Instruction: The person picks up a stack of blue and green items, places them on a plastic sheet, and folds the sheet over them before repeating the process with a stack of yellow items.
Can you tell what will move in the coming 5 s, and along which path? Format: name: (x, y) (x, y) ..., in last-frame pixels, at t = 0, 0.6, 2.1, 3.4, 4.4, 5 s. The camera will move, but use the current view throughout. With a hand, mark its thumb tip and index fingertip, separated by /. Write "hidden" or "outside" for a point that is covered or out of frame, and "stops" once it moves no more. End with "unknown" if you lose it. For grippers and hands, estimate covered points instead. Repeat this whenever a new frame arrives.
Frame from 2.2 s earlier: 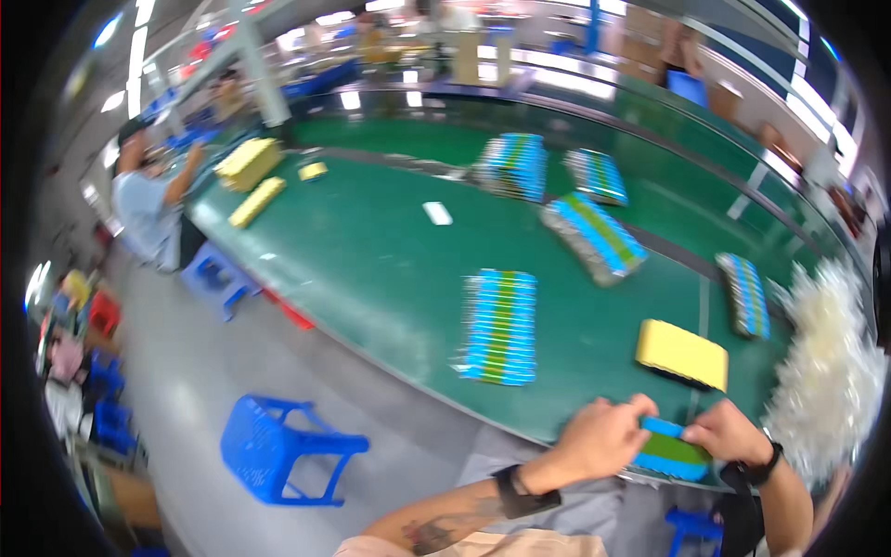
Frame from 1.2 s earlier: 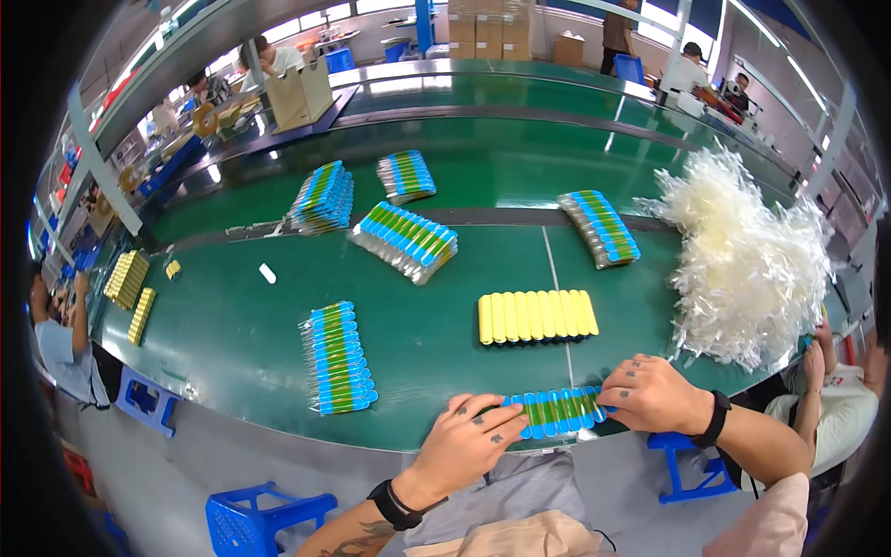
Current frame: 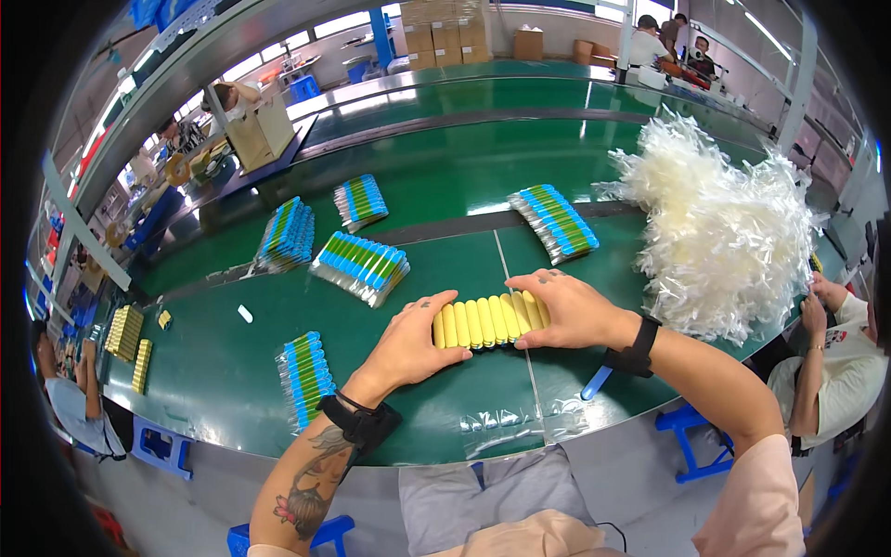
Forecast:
blue, green and yellow strip of pieces: (308, 379) (308, 379) (308, 379) (195, 377) (518, 436) (520, 437)
clear plastic film strips: (526, 426) (473, 441) hidden hidden hidden hidden
left hand: (466, 357)/(452, 292) (438, 408)/(434, 379) (349, 436)/(335, 414) (180, 397)/(191, 384) (452, 464)/(465, 448) (450, 474)/(469, 453)
right hand: (523, 346)/(512, 281) (485, 465)/(466, 416) (640, 344)/(640, 321) (346, 472)/(340, 407) (602, 415)/(587, 413) (602, 396)/(597, 375)

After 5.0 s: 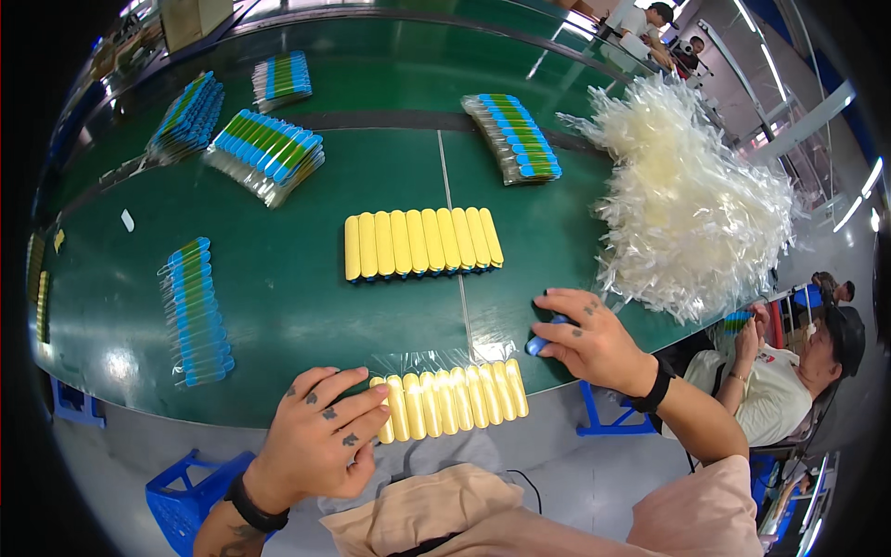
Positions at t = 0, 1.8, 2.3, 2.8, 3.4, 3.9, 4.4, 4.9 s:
blue, green and yellow strip of pieces: (450, 400) (390, 364) (395, 355) (397, 356) (407, 359) (413, 361) (424, 363) (438, 354)
left hand: (361, 440)/(384, 415) (382, 357)/(380, 369) (384, 348)/(376, 357) (383, 351)/(374, 357) (380, 352)/(370, 360) stops
right hand: (542, 352)/(542, 327) (387, 371)/(406, 356) (400, 371)/(407, 348) (424, 370)/(424, 352) (429, 373)/(427, 353) (440, 374)/(445, 354) (446, 380)/(446, 356) (467, 368)/(473, 342)

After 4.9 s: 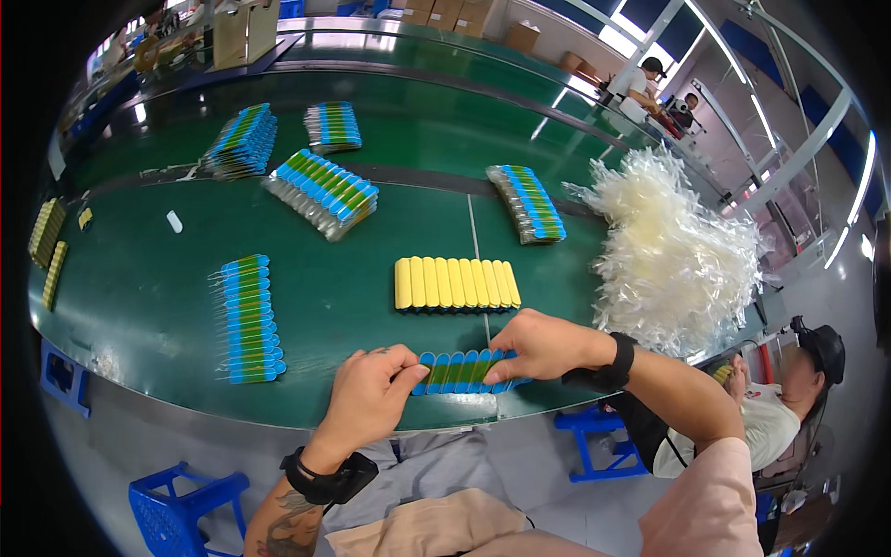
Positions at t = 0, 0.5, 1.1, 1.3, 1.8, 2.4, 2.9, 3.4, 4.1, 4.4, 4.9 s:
blue, green and yellow strip of pieces: (471, 372) (477, 375) (477, 374) (472, 394) (476, 410) (456, 284) stops
clear plastic film strips: hidden hidden hidden hidden (477, 379) (477, 379) (410, 396) (407, 371) (796, 230) hidden hidden
left hand: (423, 372)/(411, 379) (421, 367)/(412, 373) (422, 397)/(432, 364) (419, 418)/(430, 402) (413, 427)/(421, 410) (395, 371)/(400, 335) (388, 368)/(393, 348) (385, 364)/(393, 348) (377, 378)/(382, 364) (389, 378)/(391, 364) (291, 385)/(281, 370)
right hand: (492, 386)/(496, 367) (490, 385)/(510, 367) (521, 400)/(510, 363) (532, 410)/(527, 401) (551, 403)/(542, 388) (477, 407)/(474, 345) (423, 405)/(431, 388) (417, 379)/(432, 366) (829, 188)/(818, 213) (715, 228)/(728, 234) (577, 376)/(570, 342)

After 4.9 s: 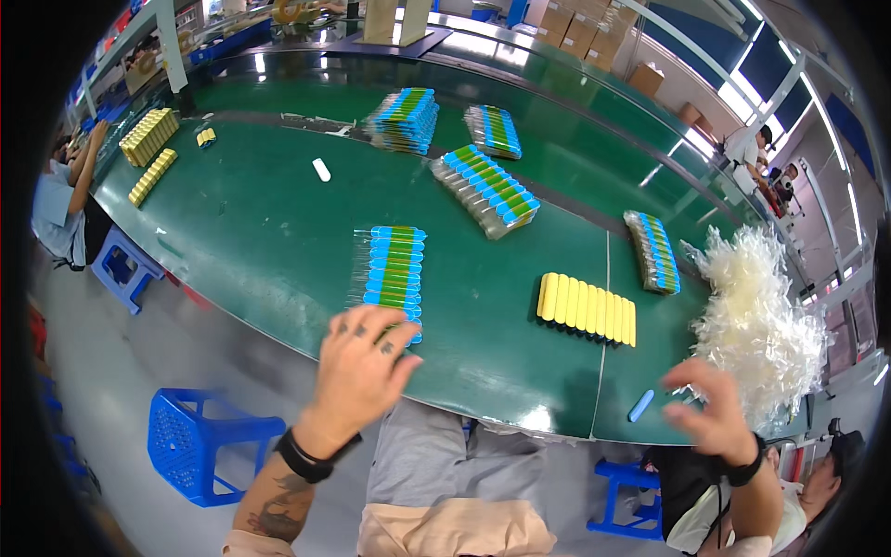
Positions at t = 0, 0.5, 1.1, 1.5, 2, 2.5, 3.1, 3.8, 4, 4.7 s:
blue, green and yellow strip of pieces: (395, 283) (392, 287) (244, 177) (450, 361) (575, 480) (592, 424) (592, 418) (592, 418) (577, 422) (576, 384)
left hand: (420, 356)/(418, 340) (383, 327)/(385, 325) (192, 195)/(208, 178) (500, 452)/(508, 436) (514, 475)/(525, 459) (530, 437)/(547, 427) (522, 395)/(530, 385) (527, 406)/(536, 375) (525, 452)/(546, 408) (562, 377)/(552, 380)
right hand: (672, 411)/(673, 382) (428, 405)/(424, 328) (428, 412)/(427, 344) (471, 462)/(480, 402) (621, 496)/(616, 482) (634, 439)/(624, 429) (633, 420)/(644, 409) (640, 416)/(654, 413) (638, 413)/(650, 404) (569, 390)/(573, 378)

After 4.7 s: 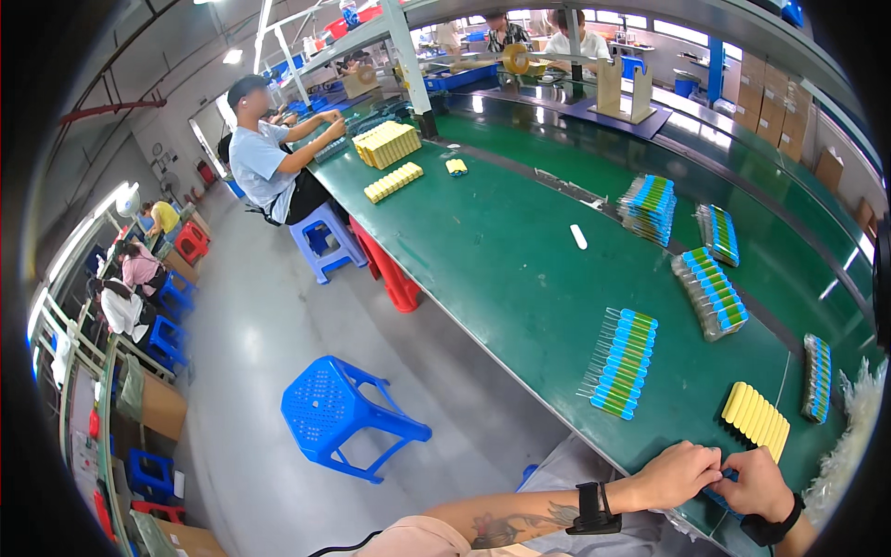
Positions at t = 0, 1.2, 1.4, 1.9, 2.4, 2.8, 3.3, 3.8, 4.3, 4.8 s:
right hand: (714, 489)/(722, 480) (706, 492)/(710, 484) (707, 491)/(715, 481) (714, 488)/(716, 480) (705, 506)/(714, 491) (712, 502)/(726, 491) (719, 514)/(732, 503) (726, 515)/(738, 503) (735, 512)/(751, 510) (734, 490)/(744, 506)

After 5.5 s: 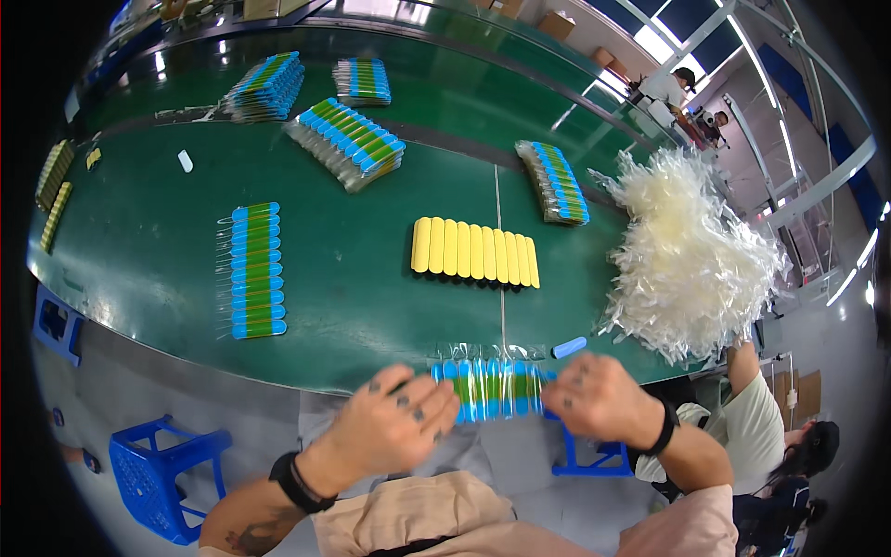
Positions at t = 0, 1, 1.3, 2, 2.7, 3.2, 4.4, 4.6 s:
blue, green and yellow strip of pieces: (489, 389) (479, 254) (479, 254) (479, 254) (479, 254) (474, 252) (483, 249) (483, 249)
blue, green and yellow strip of pieces: (258, 270) (258, 270) (258, 270) (258, 270) (258, 270) (258, 270) (403, 398) (424, 452)
clear plastic film strips: (487, 354) (487, 354) (421, 345) (821, 270) hidden hidden hidden hidden
left hand: (439, 410)/(449, 401) (408, 309)/(411, 288) (397, 320)/(403, 307) (399, 342)/(402, 330) (426, 340)/(418, 264) (446, 298)/(447, 209) (441, 496)/(435, 449) (436, 489)/(438, 427)
right hand: (563, 403)/(558, 397) (471, 400)/(473, 334) (434, 371)/(444, 348) (855, 261)/(844, 268) (604, 305)/(616, 228) (497, 305)/(486, 213) (444, 456)/(433, 457) (511, 497)/(499, 487)

